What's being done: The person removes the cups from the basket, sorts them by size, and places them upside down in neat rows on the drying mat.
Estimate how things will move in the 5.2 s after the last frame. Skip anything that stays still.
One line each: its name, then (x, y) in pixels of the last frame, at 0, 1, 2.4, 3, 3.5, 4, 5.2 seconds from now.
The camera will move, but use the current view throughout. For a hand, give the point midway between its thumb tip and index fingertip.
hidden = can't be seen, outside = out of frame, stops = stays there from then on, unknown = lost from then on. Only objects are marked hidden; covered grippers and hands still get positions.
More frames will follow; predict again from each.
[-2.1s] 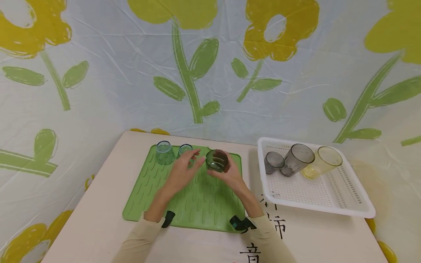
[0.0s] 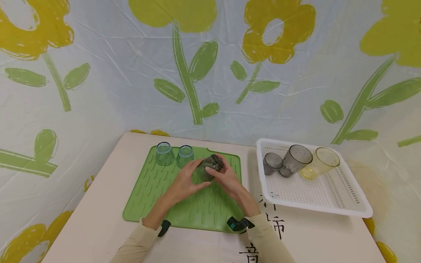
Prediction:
small dark gray glass cup: (210, 167) (210, 159) (205, 158) stops
left hand: (208, 172) (185, 170) (149, 169) (146, 170) stops
right hand: (211, 162) (206, 157) (203, 156) (207, 157) (217, 154) (236, 148) (265, 158)

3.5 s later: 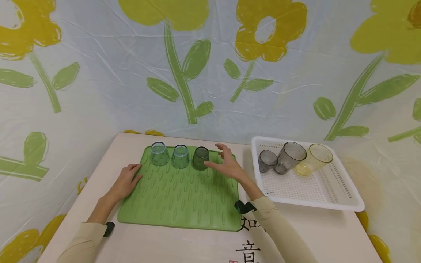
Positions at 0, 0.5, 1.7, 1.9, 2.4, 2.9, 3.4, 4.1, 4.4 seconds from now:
right hand: (212, 153) (231, 146) (260, 156) (260, 160) (265, 162) (264, 157) (266, 155) (264, 153) (257, 154)

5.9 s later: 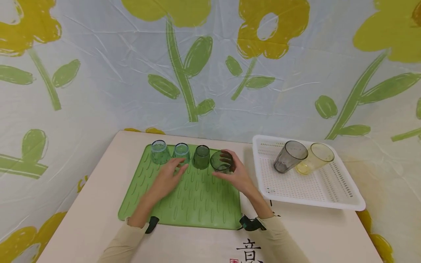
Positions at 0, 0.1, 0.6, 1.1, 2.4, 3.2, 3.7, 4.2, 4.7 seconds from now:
small dark gray glass cup: (222, 162) (219, 163) (210, 167) (207, 169) (214, 168) (225, 160) stops
left hand: (188, 164) (191, 163) (206, 160) (211, 165) (213, 174) (188, 169) (172, 169) (157, 167) (145, 167)
right hand: (218, 162) (216, 163) (206, 168) (207, 170) (212, 165) (221, 157) (223, 154) stops

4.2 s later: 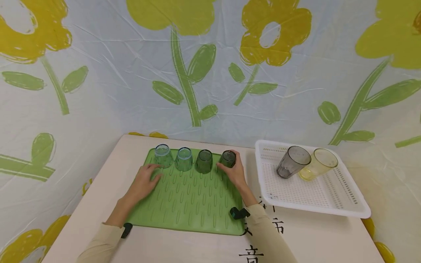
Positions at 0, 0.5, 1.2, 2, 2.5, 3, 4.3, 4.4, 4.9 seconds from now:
left hand: (161, 171) (148, 170) (145, 171) stops
right hand: (224, 157) (223, 158) (226, 156) (240, 150) (266, 148) (292, 149) (296, 160) (295, 160) (293, 156)

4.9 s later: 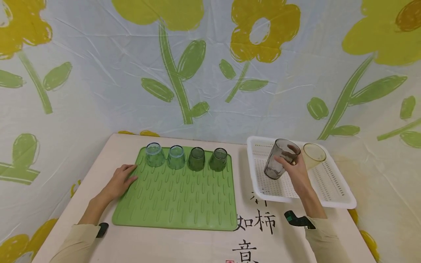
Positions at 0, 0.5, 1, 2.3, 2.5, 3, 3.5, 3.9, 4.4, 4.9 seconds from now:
tall dark gray glass cup: (281, 159) (278, 156) (266, 151) (219, 160) (212, 161) (199, 164) (189, 166) (189, 167) (187, 163) (188, 169)
left hand: (136, 172) (136, 172) (136, 172) (157, 166) (164, 165) (177, 161) (189, 160) (188, 162) (183, 157) (179, 167)
right hand: (284, 151) (281, 148) (269, 145) (217, 154) (211, 156) (198, 160) (189, 165) (187, 170) (193, 174) (200, 168)

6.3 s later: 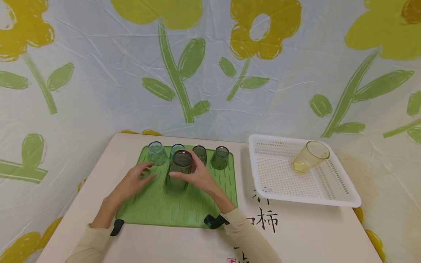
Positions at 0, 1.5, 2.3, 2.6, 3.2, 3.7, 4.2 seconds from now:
tall dark gray glass cup: (179, 170) (166, 186) stops
left hand: (155, 170) (139, 168) stops
right hand: (175, 163) (158, 182) (168, 176) (177, 171) (207, 160) (233, 154) (260, 149)

